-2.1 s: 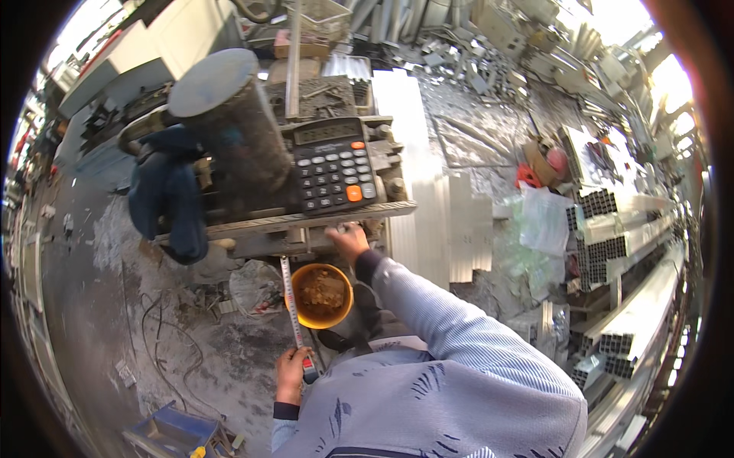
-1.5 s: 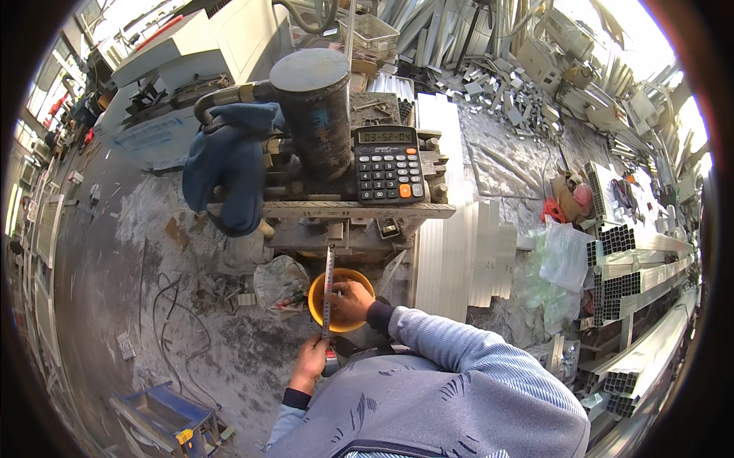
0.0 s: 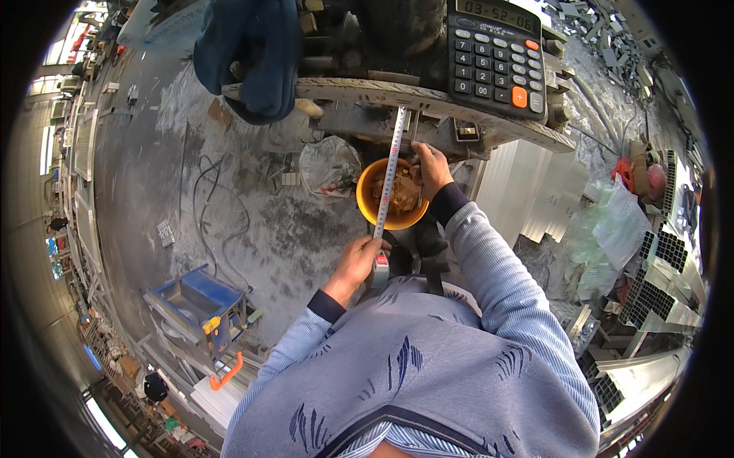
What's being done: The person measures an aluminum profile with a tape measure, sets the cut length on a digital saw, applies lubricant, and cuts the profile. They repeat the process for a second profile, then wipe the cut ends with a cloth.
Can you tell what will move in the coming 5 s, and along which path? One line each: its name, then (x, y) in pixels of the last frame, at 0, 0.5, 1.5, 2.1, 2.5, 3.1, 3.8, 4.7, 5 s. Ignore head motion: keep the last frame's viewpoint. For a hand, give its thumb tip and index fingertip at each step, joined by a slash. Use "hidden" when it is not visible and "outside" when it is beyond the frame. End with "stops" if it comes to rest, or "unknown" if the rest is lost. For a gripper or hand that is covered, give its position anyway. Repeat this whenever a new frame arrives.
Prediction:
tape measure with red and dark case: (381, 264) (385, 262) (386, 261) (384, 260) (386, 260) (387, 261) (388, 261) (390, 260) (390, 252)
left hand: (379, 239)/(387, 248) (382, 236)/(390, 245) (378, 236)/(384, 244) (374, 236)/(379, 241) (377, 237)/(379, 243) (377, 236)/(378, 246) (379, 236)/(377, 249) (380, 237)/(376, 250) (380, 227)/(374, 242)
right hand: (415, 144)/(407, 150) (416, 142)/(410, 152) (412, 146)/(404, 152) (416, 146)/(407, 159) (416, 146)/(404, 156) (410, 144)/(398, 148) (400, 164)/(397, 166) (395, 166)/(389, 170) (394, 167)/(389, 172)

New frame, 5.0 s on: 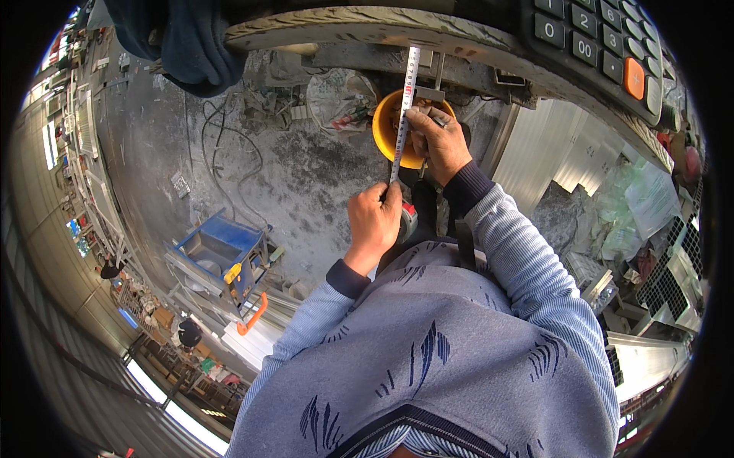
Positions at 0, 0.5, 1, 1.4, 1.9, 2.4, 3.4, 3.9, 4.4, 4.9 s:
tape measure with red and dark case: (408, 215) (417, 180) (418, 179) (420, 179) (419, 180) (416, 180) (337, 235) (343, 252) (348, 264) (346, 235)
small metal tool with thin rod: (438, 119) (443, 117) (452, 108) (454, 106) (454, 105) (463, 107) (488, 80) (485, 76) (481, 73) (478, 70)
left hand: (397, 185)/(390, 202) (405, 145)/(397, 165) (406, 146)/(400, 166) (406, 145)/(399, 167) (406, 146)/(400, 166) (404, 146)/(397, 165) (326, 216)/(326, 220) (342, 266)/(342, 270) (351, 255)/(347, 257) (350, 232)/(348, 233)
right hand: (413, 112)/(407, 117) (420, 109)/(414, 111) (431, 98)/(426, 100) (433, 96)/(429, 103) (433, 96)/(427, 102) (457, 112)/(456, 99) (483, 77)/(479, 82) (462, 109)/(463, 109) (465, 117)/(465, 114) (471, 60)/(468, 57)

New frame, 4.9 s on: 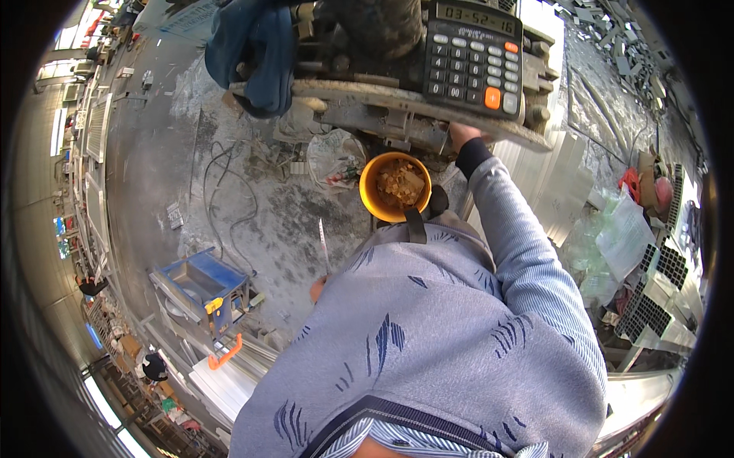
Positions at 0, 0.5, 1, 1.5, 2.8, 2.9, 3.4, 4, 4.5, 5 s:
tape measure with red and dark case: (327, 278) (318, 295) (319, 294) (325, 289) (362, 238) (367, 233) (388, 218) (388, 210) stops
small metal tool with thin rod: (447, 134) (457, 105) (457, 101) (457, 104) (454, 115) (458, 119) hidden hidden hidden hidden
left hand: (331, 275)/(329, 277) (318, 290)/(320, 300) (324, 293)/(321, 294) (325, 285)/(326, 295) (353, 216)/(355, 222) (363, 208)/(365, 214) (381, 191)/(385, 200) (381, 183)/(381, 192) stops
right hand: (442, 126)/(440, 124) (458, 92)/(453, 92) (454, 91)/(450, 93) (452, 91)/(450, 93) (499, 86)/(473, 77) (495, 85)/(473, 80) (453, 107)/(461, 88) (452, 106)/(457, 90) (484, 100)/(467, 91) (484, 105)/(463, 92)

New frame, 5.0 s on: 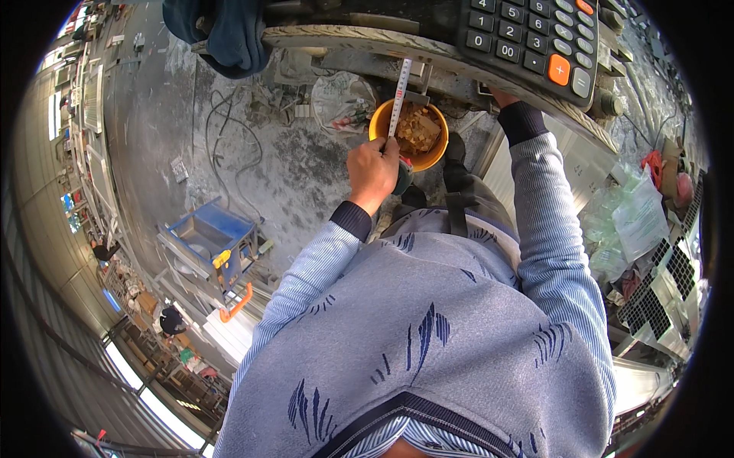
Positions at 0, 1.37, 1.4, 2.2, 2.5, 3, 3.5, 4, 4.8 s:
tape measure with red and dark case: (404, 169) (404, 170) (404, 171) (408, 170) (409, 168) (410, 168) (413, 168) (413, 169) (389, 185)
left hand: (393, 140)/(387, 149) (394, 139)/(389, 153) (394, 139)/(389, 153) (394, 139)/(391, 154) (398, 137)/(393, 151) (396, 136)/(393, 150) (399, 138)/(396, 150) (398, 138)/(395, 150) (379, 157)/(376, 169)
right hand: (517, 59)/(492, 40) (486, 65)/(490, 48) (486, 65)/(490, 48) unknown

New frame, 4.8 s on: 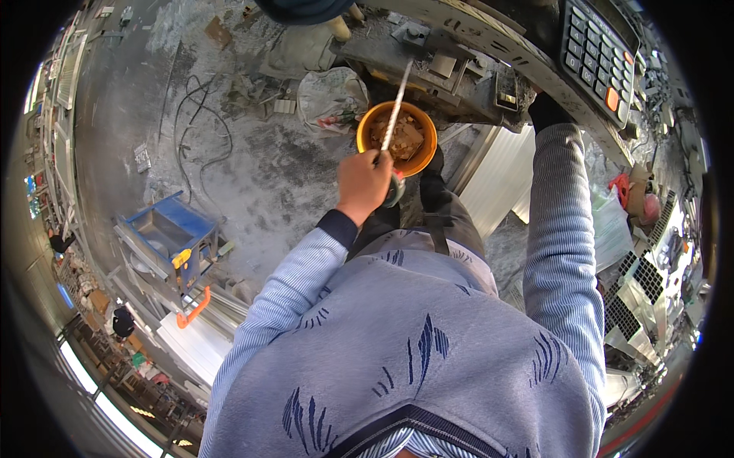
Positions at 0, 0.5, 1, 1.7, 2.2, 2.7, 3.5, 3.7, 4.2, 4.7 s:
tape measure with red and dark case: (395, 184) (328, 233) (324, 235) (316, 232) (315, 242) (316, 239) (319, 229) stops
small metal tool with thin rod: hidden hidden hidden hidden hidden (485, 128) (485, 132) (491, 94) (495, 80) (488, 79)
left hand: (388, 154)/(381, 166) (314, 213)/(315, 220) (309, 216)/(311, 221) (308, 223)/(310, 227) (314, 239)/(316, 246) (314, 235)/(314, 242) (319, 225)/(319, 230) stops

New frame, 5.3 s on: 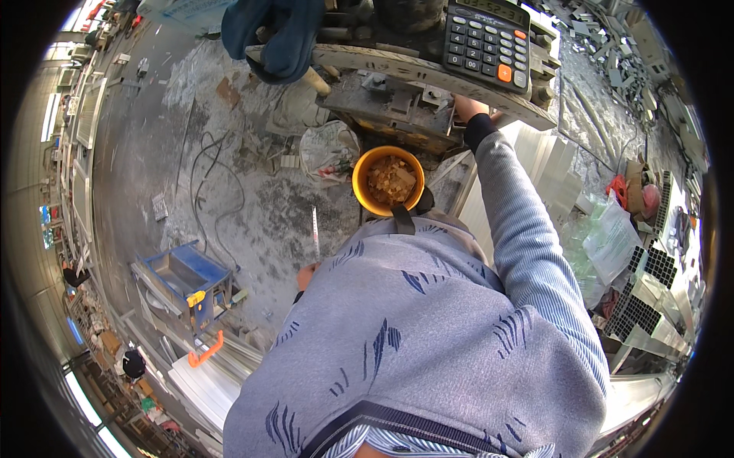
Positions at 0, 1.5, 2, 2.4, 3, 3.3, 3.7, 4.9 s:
tape measure with red and dark case: (318, 266) (358, 296) (348, 286) (348, 290) (337, 291) (326, 303) (315, 278) (376, 146)
small metal tool with thin rod: (454, 108) (461, 100) (462, 102) (453, 118) (420, 122) (416, 126) (419, 136) (506, 239)
left hand: (321, 263)/(318, 265) (348, 290)/(354, 295) (336, 278)/(342, 283) (336, 286)/(344, 288) (328, 283)/(336, 288) (323, 297)/(328, 306) (305, 260)/(318, 264) (390, 145)/(384, 140)
right hand: (451, 91)/(455, 83) (465, 85)/(462, 97) (466, 85)/(462, 95) (448, 112)/(454, 117) (422, 104)/(410, 110) (423, 108)/(408, 110) (420, 127)/(409, 128) (501, 241)/(501, 237)

